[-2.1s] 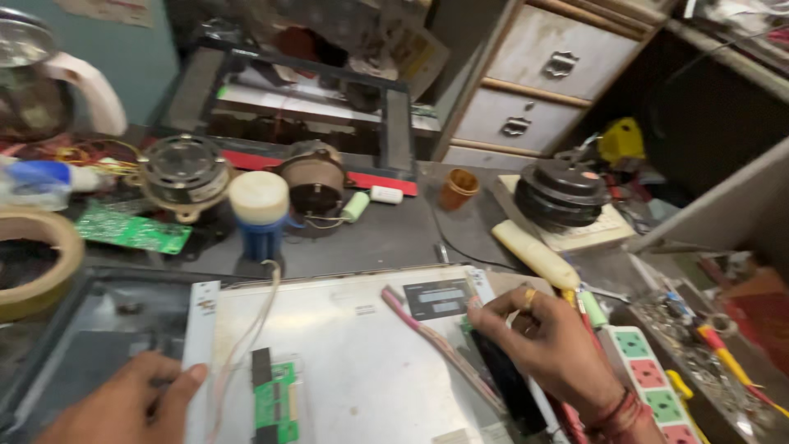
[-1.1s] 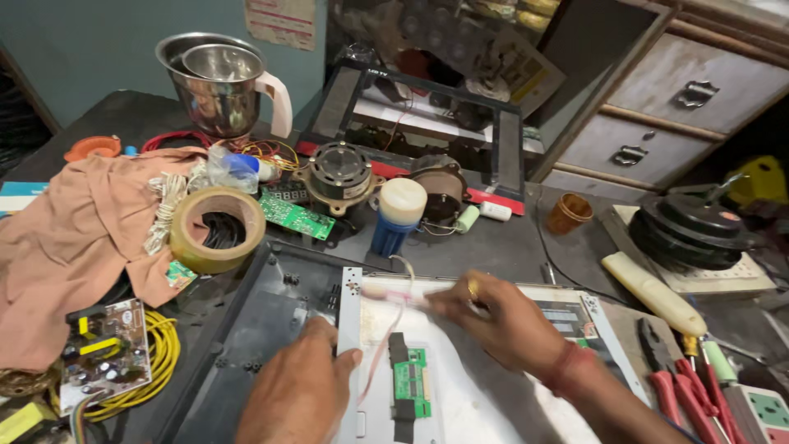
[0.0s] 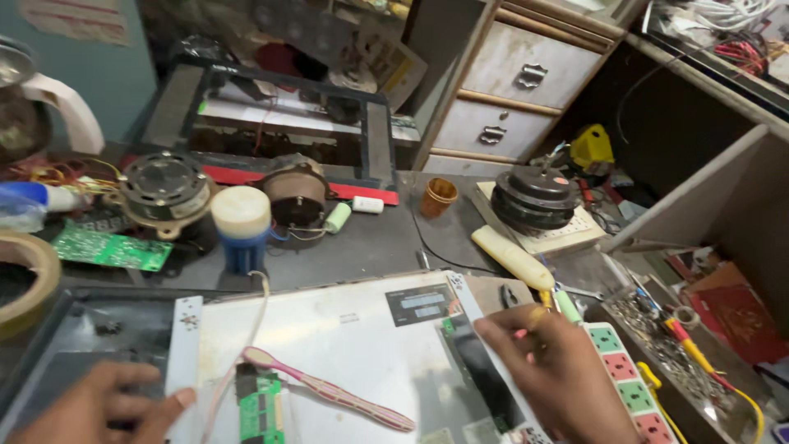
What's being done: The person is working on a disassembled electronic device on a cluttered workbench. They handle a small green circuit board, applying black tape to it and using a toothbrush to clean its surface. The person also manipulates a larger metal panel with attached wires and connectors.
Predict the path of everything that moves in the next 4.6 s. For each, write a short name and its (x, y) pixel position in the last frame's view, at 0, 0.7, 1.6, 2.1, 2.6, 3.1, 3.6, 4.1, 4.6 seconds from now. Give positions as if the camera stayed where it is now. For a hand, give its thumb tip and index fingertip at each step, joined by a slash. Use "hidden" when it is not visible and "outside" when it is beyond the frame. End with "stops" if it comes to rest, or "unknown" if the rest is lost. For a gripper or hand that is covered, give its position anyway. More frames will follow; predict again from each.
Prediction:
narrow green circuit board: (478, 370) (478, 370) (479, 380) (473, 381) (452, 321) (475, 363) (434, 344) (439, 344) (455, 378)
black insulating tape strip: (480, 372) (480, 372) (483, 381) (477, 382) (455, 321) (479, 364) (436, 347) (441, 346) (457, 380)
left hand: (177, 393)/(136, 378) outside/(473, 382) (479, 423)/(498, 380) (480, 421)/(493, 380) (443, 393)/(484, 357) (505, 402)/(467, 327) (451, 380)/(415, 332) (465, 353)/(424, 328) (468, 395)/(429, 365)
right hand: (474, 335)/(483, 330) (514, 391)/(510, 379) (503, 433)/(503, 436) (510, 439)/(498, 440) outside (518, 390)/(525, 436) (503, 306)/(495, 302) (457, 306)/(455, 326) (462, 294)/(453, 312)

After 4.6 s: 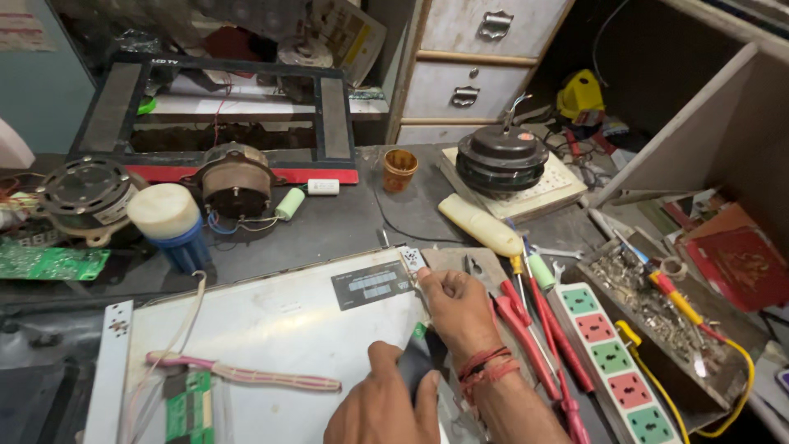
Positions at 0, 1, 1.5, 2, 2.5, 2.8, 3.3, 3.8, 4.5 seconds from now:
pink toothbrush: (243, 374) (243, 374) (216, 364) (392, 292) (388, 330) (391, 357) (403, 374) (397, 383) (368, 394)
narrow green circuit board: (414, 360) (314, 389) (287, 370) (303, 383) (301, 387) (297, 387) (307, 391) stops
left hand: (427, 377)/(387, 349) (278, 381)/(306, 378) (238, 364)/(277, 369) (285, 391)/(292, 377) outside/(262, 343) outside/(242, 344) outside/(246, 346) outside/(248, 348) outside/(255, 344)
right hand: (421, 271)/(416, 291) (353, 336)/(341, 328) (322, 399)/(317, 373) (428, 297)/(416, 316) (398, 345)/(419, 343) (412, 375)/(404, 354) (428, 376)/(430, 369) (438, 390)/(434, 381) (387, 397)/(390, 377)

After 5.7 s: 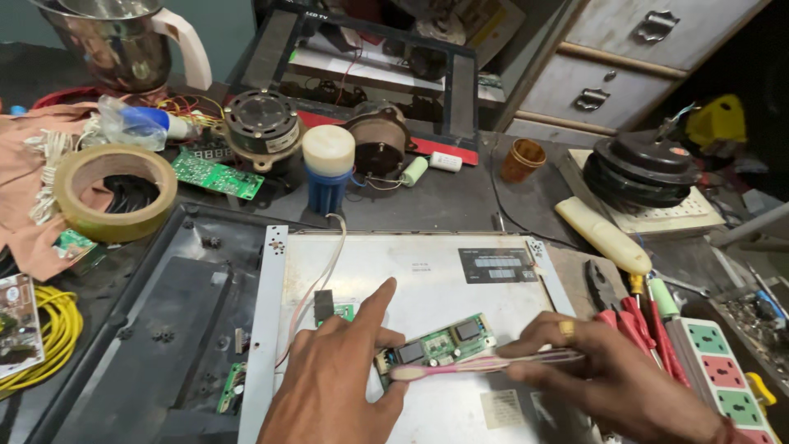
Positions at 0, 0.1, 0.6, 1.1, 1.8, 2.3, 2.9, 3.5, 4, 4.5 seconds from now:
pink toothbrush: (487, 364) (496, 361) (511, 360) (504, 379) (537, 351) (574, 351) (566, 352) (605, 298) (546, 346) (524, 343)
left hand: (396, 390)/(385, 285) (397, 389)/(387, 283) (397, 390)/(386, 281) (399, 392)/(385, 283) (396, 393)/(385, 290) (401, 391)/(390, 294) (398, 392)/(389, 296) (392, 397)/(386, 299) (395, 395)/(391, 300) (399, 392)/(394, 294)
right hand: (519, 380)/(512, 369) (526, 373)/(523, 368) (535, 380)/(520, 359) (542, 386)/(540, 380) (548, 363)/(551, 362) (589, 362)/(580, 357) (588, 363)/(585, 357) (637, 323)/(628, 332) (568, 363)/(571, 356) (549, 362)/(550, 353)

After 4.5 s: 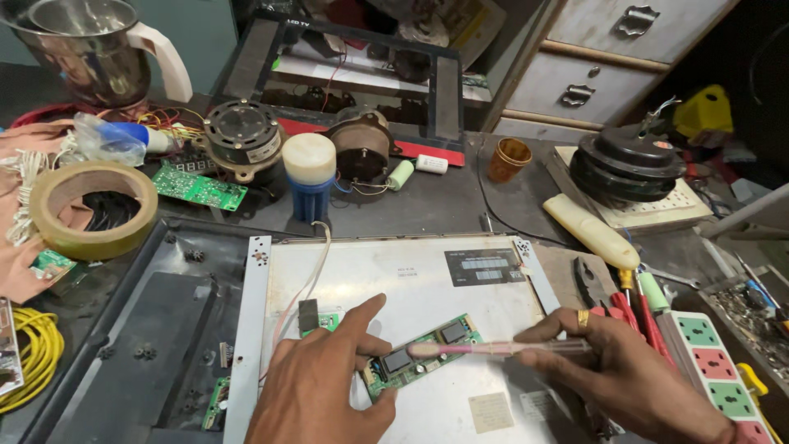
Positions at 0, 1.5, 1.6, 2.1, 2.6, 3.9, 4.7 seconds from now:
pink toothbrush: (499, 349) (537, 289) (528, 293) (496, 297) stops
narrow green circuit board: (420, 355) (417, 334) (419, 336) (427, 339) (434, 370) (438, 356) (431, 344)
black insulating tape strip: hidden (417, 335) (419, 338) (427, 341) hidden hidden (433, 350)
left hand: (383, 402)/(376, 303) (367, 346)/(380, 322) (370, 346)/(380, 323) (376, 356)/(395, 328) (405, 428)/(387, 338) (394, 390)/(378, 278) (388, 352)/(380, 308)
right hand: (533, 363)/(534, 354) (560, 303)/(563, 316) (547, 305)/(547, 314) (469, 339)/(466, 317) (503, 376)/(493, 344) (475, 384)/(463, 344) (481, 356)/(470, 342)

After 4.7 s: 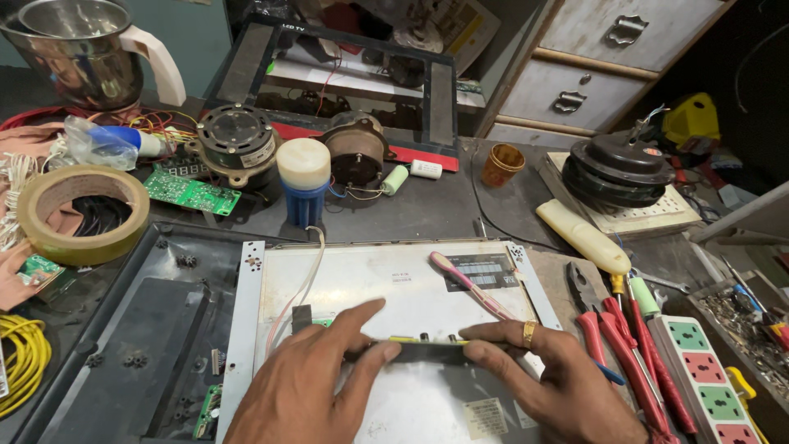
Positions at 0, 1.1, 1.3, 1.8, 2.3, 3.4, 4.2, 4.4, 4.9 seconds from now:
black insulating tape strip: (428, 353) (422, 349) (424, 353) (419, 347) (413, 346) (416, 358) (435, 365) (440, 356) (421, 357)
left hand: (383, 356)/(374, 311) (392, 383)/(376, 330) (398, 382)/(379, 336) (397, 372)/(376, 347) (391, 369)/(373, 348) (401, 382)/(411, 336) (430, 396)/(427, 351) (415, 363)/(417, 335) (402, 342)/(401, 343)
right hand: (476, 358)/(465, 345) (477, 380)/(474, 334) (477, 389)/(475, 339) (472, 357)/(464, 349) (469, 353)/(454, 352) (426, 377)/(447, 355) (448, 366)/(458, 365) (451, 366)/(461, 362) (414, 376)/(433, 355)

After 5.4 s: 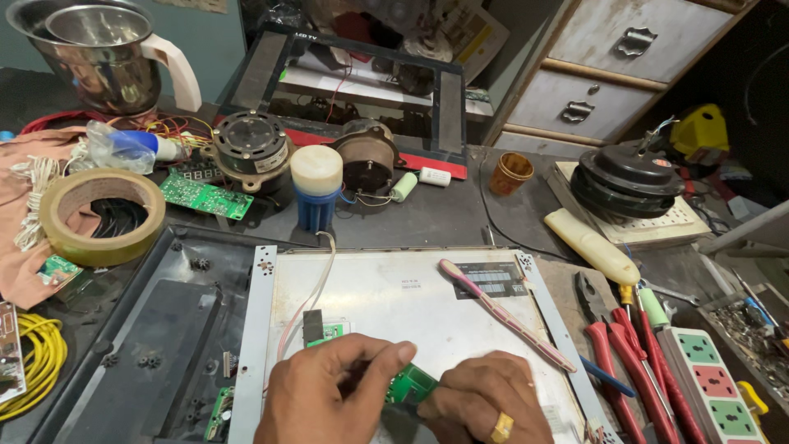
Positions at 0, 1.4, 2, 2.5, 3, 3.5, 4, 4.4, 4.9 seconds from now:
narrow green circuit board: (407, 385) (404, 346) (405, 349) (403, 349) (401, 347) (397, 344) (407, 338) (408, 337) (417, 337)
black insulating tape strip: hidden (480, 347) (485, 346) (485, 345) (477, 338) (477, 335) (479, 335) (479, 332) (453, 337)
left hand: (400, 353)/(391, 367) (357, 333)/(352, 350) (365, 337)/(356, 355) (364, 338)/(357, 359) (368, 335)/(359, 358) (373, 337)/(366, 333) (370, 372)/(367, 322) (375, 374)/(366, 323) (389, 376)/(379, 322)
right hand: (414, 402)/(432, 402) (463, 358)/(484, 318) (477, 346)/(499, 335) (480, 341)/(500, 330) (496, 327)/(493, 325) (500, 324)/(493, 326) (501, 324)/(494, 325) (505, 327)/(492, 322) (464, 335)/(455, 332)

